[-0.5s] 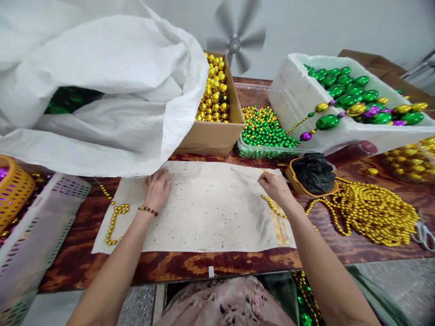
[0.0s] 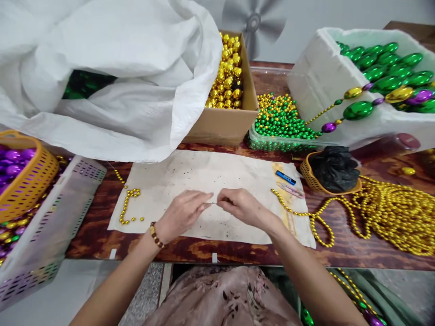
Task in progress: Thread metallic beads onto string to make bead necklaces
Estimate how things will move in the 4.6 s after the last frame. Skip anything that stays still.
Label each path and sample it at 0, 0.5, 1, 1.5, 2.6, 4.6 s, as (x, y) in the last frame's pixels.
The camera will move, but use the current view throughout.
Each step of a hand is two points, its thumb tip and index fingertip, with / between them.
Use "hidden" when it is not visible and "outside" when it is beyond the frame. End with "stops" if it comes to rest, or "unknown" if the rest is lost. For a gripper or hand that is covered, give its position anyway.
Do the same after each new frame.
white cloth mat: (212, 196) (220, 210) stops
left hand: (205, 203)/(213, 194) (172, 216)/(172, 218) (172, 218)/(171, 218) (171, 217)/(170, 219) (210, 229)/(211, 223) (204, 235)/(215, 226)
right hand: (223, 202)/(222, 208) (203, 208)/(201, 210) (208, 205)/(208, 209) (206, 206)/(204, 209) (214, 225)/(216, 231) unknown

